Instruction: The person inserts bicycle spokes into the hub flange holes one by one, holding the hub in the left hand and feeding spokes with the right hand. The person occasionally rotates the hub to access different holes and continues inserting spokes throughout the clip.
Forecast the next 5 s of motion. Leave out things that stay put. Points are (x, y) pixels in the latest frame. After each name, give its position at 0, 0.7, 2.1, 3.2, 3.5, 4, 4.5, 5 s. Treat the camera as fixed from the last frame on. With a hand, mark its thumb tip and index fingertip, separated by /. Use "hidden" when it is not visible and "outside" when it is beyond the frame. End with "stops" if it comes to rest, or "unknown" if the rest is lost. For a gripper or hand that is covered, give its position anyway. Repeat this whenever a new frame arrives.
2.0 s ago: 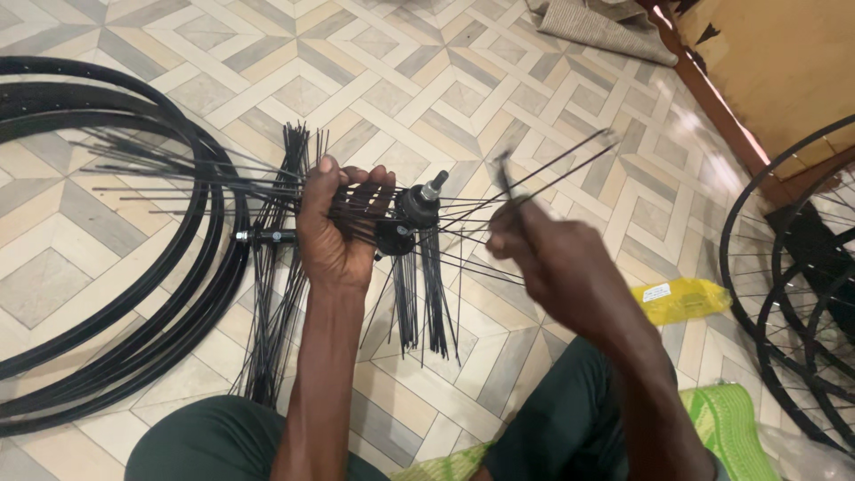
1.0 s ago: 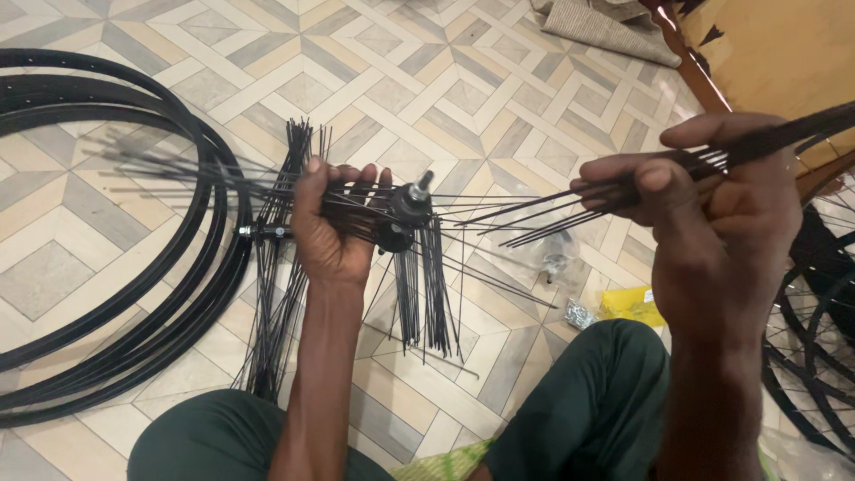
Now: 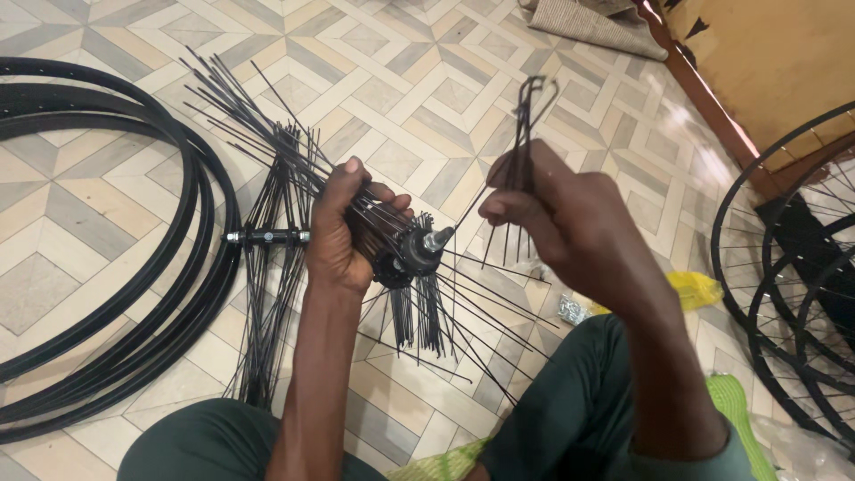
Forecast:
black bicycle hub laced with spokes: (410, 255) (408, 245) (400, 233) (414, 245) (417, 245) (411, 236) stops
bunch of black spokes: (521, 167) (568, 176) (667, 157) (619, 148) (607, 152) (582, 175) (510, 220) (618, 169)
left hand: (353, 164)/(358, 175) (340, 160)/(350, 175) (318, 168)/(326, 170) (351, 170)/(353, 174) (356, 170)/(358, 174) (335, 166)/(343, 170) stops
right hand: (507, 195)/(510, 181) (516, 193)/(527, 183) (638, 156)/(646, 139) (554, 187)/(571, 165) (550, 180)/(559, 153) (536, 179)/(550, 165) (491, 232)/(491, 216) (580, 160)/(587, 150)

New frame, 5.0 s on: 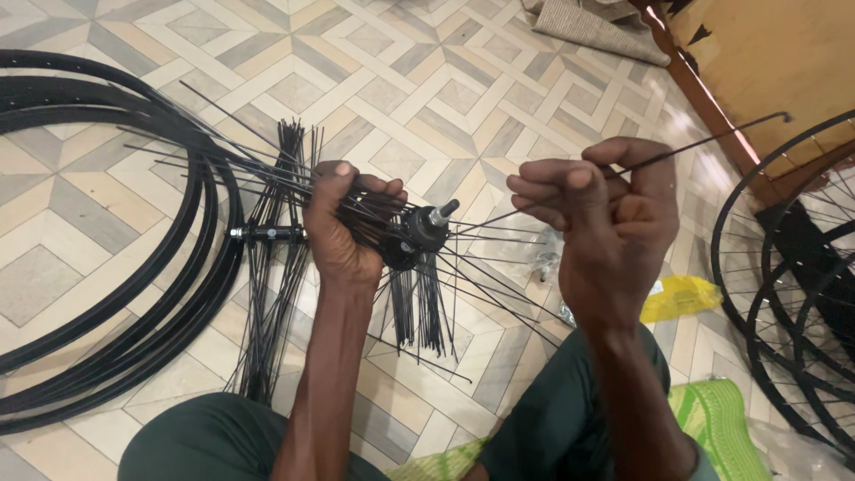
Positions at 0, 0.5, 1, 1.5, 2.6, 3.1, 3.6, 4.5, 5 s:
black bicycle hub laced with spokes: (418, 235) (419, 236) (420, 239) (438, 246) (284, 228) (271, 229) (269, 229) (254, 216) (254, 216)
black bicycle hub: (548, 248) (548, 248) (548, 248) (548, 248) (548, 248) (548, 248) (548, 248) (538, 255) (523, 258)
clear plastic bag with label: (534, 254) (534, 254) (534, 254) (534, 254) (534, 254) (534, 254) (534, 254) (515, 239) (507, 245)
left hand: (344, 168)/(346, 165) (347, 168)/(350, 168) (345, 170)/(347, 167) (402, 158)/(393, 157) (301, 152)/(297, 153) (299, 157)/(267, 141) (308, 172)/(273, 158) (445, 286)/(443, 278) (452, 275)/(457, 274)
right hand: (583, 162)/(590, 152) (467, 242)/(469, 216) (456, 272)/(459, 243) (455, 321)/(464, 209) (242, 407)/(260, 389) (244, 364)/(227, 371) (304, 430)/(290, 431) (532, 246)/(555, 248) (527, 248)/(526, 252)

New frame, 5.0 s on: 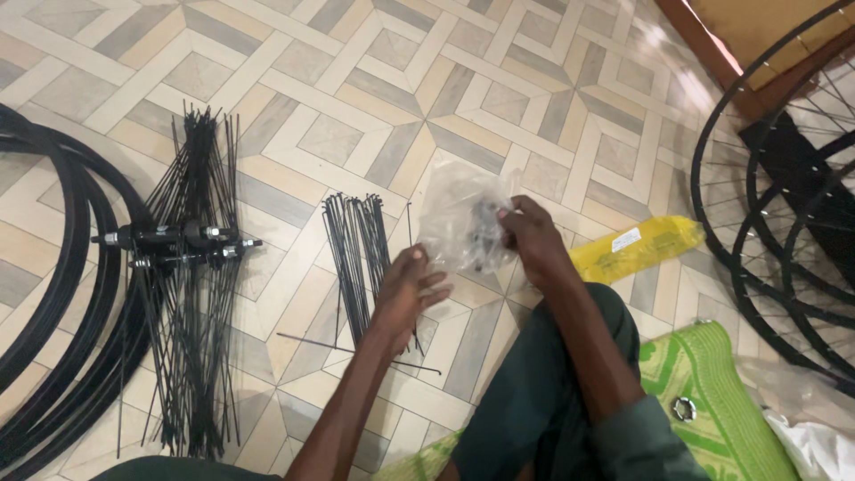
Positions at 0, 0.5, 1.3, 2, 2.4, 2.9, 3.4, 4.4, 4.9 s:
black bicycle hub: (486, 230) (415, 256) (410, 242) (396, 272) (391, 253) (348, 246) (395, 253) (389, 254) (403, 263)
clear plastic bag with label: (468, 216) (412, 246) (430, 234) (420, 266) (456, 244) (532, 213) (600, 175) stops
clear plastic wrapper: hidden hidden hidden hidden hidden (310, 224) (394, 220) (512, 217) (512, 217)
clear plastic sleeve: hidden hidden hidden hidden hidden (355, 248) (401, 254) (391, 246) (410, 248)
left hand: (421, 254)/(428, 249) (415, 269)/(416, 251) (438, 261)/(389, 235) (422, 257)/(418, 232) (399, 243)/(380, 208) (333, 217)/(311, 203) (420, 248)/(389, 201) (372, 228)/(394, 217) (383, 223)/(423, 223)
right hand: (497, 211)/(498, 215) (470, 224)/(483, 202) (467, 195)/(459, 197) (444, 198)/(467, 172) (504, 196)/(496, 199) (597, 175)/(602, 181) (454, 236)/(474, 190) (447, 248)/(445, 236) (430, 195)/(431, 203)

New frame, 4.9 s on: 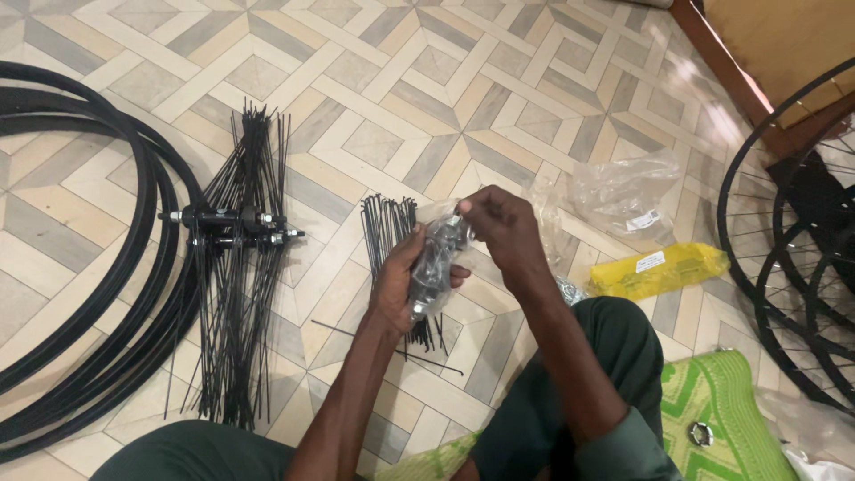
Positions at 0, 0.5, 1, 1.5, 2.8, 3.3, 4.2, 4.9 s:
black bicycle hub: (436, 262) (416, 251) (330, 252) (325, 230) (375, 265) (374, 256) (378, 186) (386, 192)
clear plastic sleeve: (438, 251) (544, 146) (533, 168) stops
bunch of black spokes: hidden hidden hidden hidden (421, 264) (460, 257) (491, 259) (523, 214)
left hand: (414, 225)/(451, 229) (418, 230)/(431, 243) (347, 233)/(342, 233) (345, 216)/(343, 219) (391, 244)/(396, 250) (387, 233)/(392, 243) (391, 206)/(382, 171) (389, 205)/(392, 188)
right hand: (462, 202)/(461, 210) (616, 110)/(613, 124) (436, 263)/(443, 244) (380, 343)/(372, 330) (416, 249)/(423, 235) (450, 226)/(451, 226) (475, 258)/(474, 248) (492, 229)/(482, 210)

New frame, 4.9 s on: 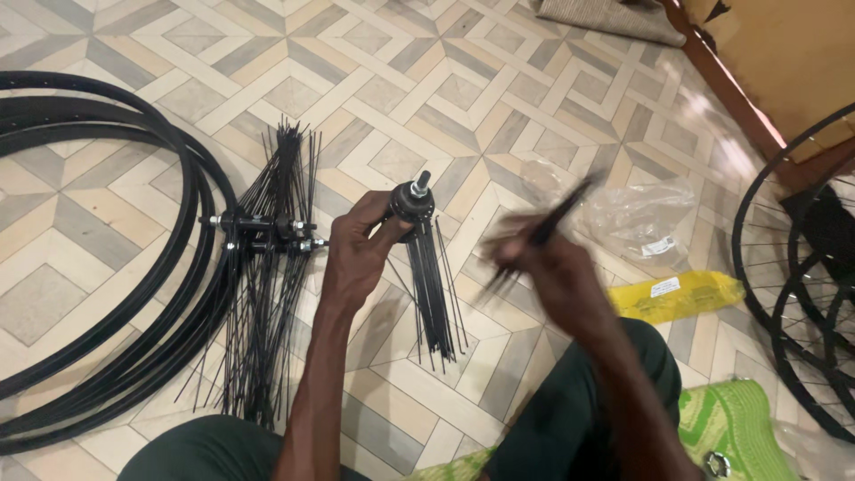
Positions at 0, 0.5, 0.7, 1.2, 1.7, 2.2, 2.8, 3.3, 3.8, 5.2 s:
black bicycle hub: (409, 207) (418, 213) (424, 217) (425, 219) (424, 215) (434, 220) (432, 216) (435, 216) (434, 209) (441, 214)
bunch of black spokes: (541, 234) (625, 144) (617, 145) (597, 134) (613, 136) (591, 136) (590, 129) (596, 130) (556, 166) (550, 147)
left hand: (411, 220)/(415, 204) (416, 224)/(424, 205) (422, 228)/(430, 210) (420, 230)/(429, 207) (423, 226)/(428, 202) (428, 233)/(435, 207) stops
right hand: (510, 247)/(501, 229) (574, 151)/(590, 126) (566, 150)/(578, 128) (559, 145)/(552, 121) (570, 138)/(579, 120) (552, 141)/(555, 122) (544, 130)/(551, 119) (552, 129)/(561, 113) (530, 172)/(520, 168) (534, 173)/(528, 164)

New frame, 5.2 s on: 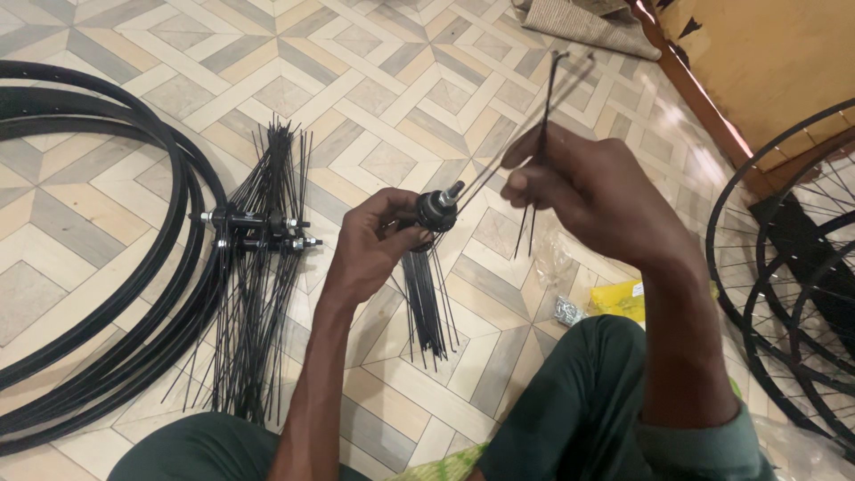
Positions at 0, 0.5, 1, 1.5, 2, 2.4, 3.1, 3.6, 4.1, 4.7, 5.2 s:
black bicycle hub: (433, 215) (435, 211) (424, 194) (424, 194) (428, 197) (431, 200) (426, 198) (420, 191) (417, 191) (427, 195) (428, 195)
bunch of black spokes: (541, 150) (518, 130) (559, 150) (562, 155) (553, 155) (506, 165) hidden hidden hidden hidden hidden
few black spokes: hidden hidden hidden hidden hidden hidden hidden (497, 258) (553, 190) (571, 170) (556, 167)
left hand: (423, 230)/(425, 205) (428, 226)/(428, 200) (418, 214)/(416, 186) (420, 214)/(417, 184) (422, 215)/(421, 186) (425, 218)/(424, 188) (415, 213)/(420, 180) (410, 208)/(417, 177) (410, 207)/(417, 176) (412, 211)/(424, 180) (417, 213)/(427, 183)
right hand: (525, 174)/(519, 166) (489, 150)/(491, 140) (535, 164)/(539, 149) (530, 164)/(540, 153) (516, 165)/(531, 153) (475, 198)/(480, 170) (423, 275)/(432, 264) (484, 263)/(487, 260) (524, 207)/(526, 182) (526, 180)/(539, 160) (521, 203)/(518, 198)

